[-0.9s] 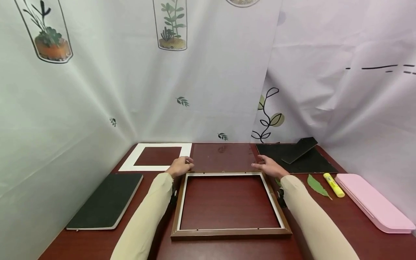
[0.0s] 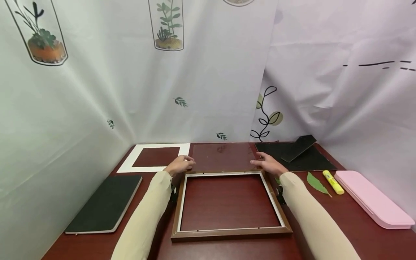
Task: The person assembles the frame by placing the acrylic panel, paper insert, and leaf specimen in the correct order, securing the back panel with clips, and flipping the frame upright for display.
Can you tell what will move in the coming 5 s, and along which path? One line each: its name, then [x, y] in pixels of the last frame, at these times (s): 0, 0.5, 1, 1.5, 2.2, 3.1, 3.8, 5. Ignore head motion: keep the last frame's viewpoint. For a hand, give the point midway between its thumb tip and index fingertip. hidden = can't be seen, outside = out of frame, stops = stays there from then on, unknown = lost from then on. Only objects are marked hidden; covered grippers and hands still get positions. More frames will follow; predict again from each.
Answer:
clear acrylic panel: [222, 157] [223, 157] [224, 157] [225, 156] [225, 154] [226, 156] [226, 161] [227, 179]
left hand: [191, 163] [192, 162] [193, 165] [192, 165] [188, 160] [185, 158] [185, 165] [185, 189]
right hand: [253, 159] [256, 153] [256, 153] [256, 153] [257, 147] [258, 151] [259, 159] [263, 177]

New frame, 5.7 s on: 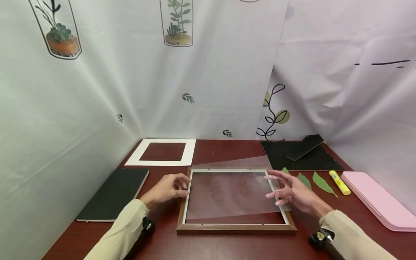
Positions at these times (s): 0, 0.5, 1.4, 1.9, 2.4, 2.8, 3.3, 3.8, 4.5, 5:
clear acrylic panel: [233, 186] [233, 190] [232, 193] [232, 192] [232, 191] [231, 193] [231, 195] [231, 194] [232, 193] [232, 189]
right hand: [269, 183] [268, 186] [269, 190] [270, 188] [270, 187] [268, 191] [263, 194] [263, 194] [265, 194] [264, 191]

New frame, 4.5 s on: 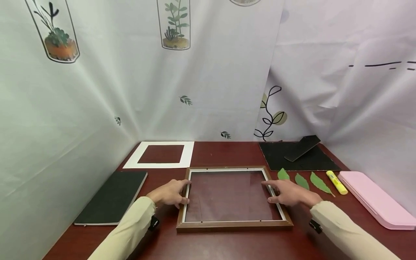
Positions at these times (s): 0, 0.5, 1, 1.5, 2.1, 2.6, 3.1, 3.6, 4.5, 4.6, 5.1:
white paper mat insert: [161, 154] [161, 154] [161, 154] [161, 154] [161, 154] [161, 153] [161, 154] [170, 148] [212, 160] [214, 160] [223, 164]
left hand: [187, 195] [187, 191] [188, 189] [177, 171] [172, 166] [172, 164] [175, 161] [186, 158] [231, 179] [235, 180] [244, 185]
right hand: [263, 195] [262, 191] [262, 189] [261, 188] [262, 188] [262, 187] [262, 187] [262, 188] [254, 169] [254, 165] [256, 165]

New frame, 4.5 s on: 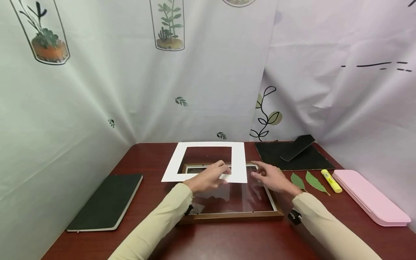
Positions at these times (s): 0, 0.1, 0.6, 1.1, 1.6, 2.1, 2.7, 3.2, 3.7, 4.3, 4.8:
white paper mat insert: [206, 161] [208, 161] [217, 165] [228, 168] [230, 179] [226, 184] stops
left hand: [227, 180] [230, 180] [239, 185] [198, 170] [183, 184] [182, 192] stops
right hand: [250, 170] [249, 165] [251, 165] [264, 169] [267, 177] [262, 181] [260, 183] [256, 184] [254, 183] [255, 187] [258, 186]

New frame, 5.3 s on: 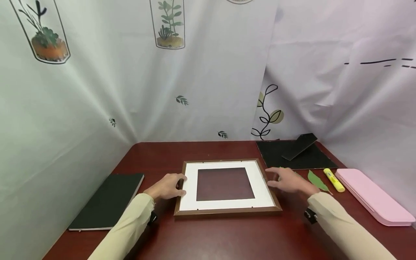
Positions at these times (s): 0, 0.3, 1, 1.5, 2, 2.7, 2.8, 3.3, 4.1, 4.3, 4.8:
broad light green leaf: [281, 174] [281, 175] [275, 178] [271, 172] [264, 165] [237, 172] [234, 172] [219, 174] [211, 173] stops
right hand: [266, 181] [280, 180] [284, 183] [279, 179] [272, 172] [245, 174] [243, 174] [229, 173] [221, 172] [220, 172] [232, 165]

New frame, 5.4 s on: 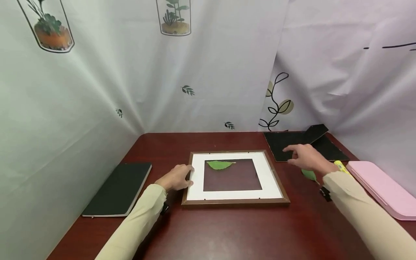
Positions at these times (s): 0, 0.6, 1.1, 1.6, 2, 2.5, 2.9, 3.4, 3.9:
small dark green leaf: [309, 174] [308, 174] [304, 172] [286, 165] [277, 161] [262, 167] [250, 169] [239, 176] [226, 176]
right hand: [285, 159] [308, 177] [307, 177] [291, 173] [284, 168] [271, 169] [257, 171] [245, 174] [232, 174]

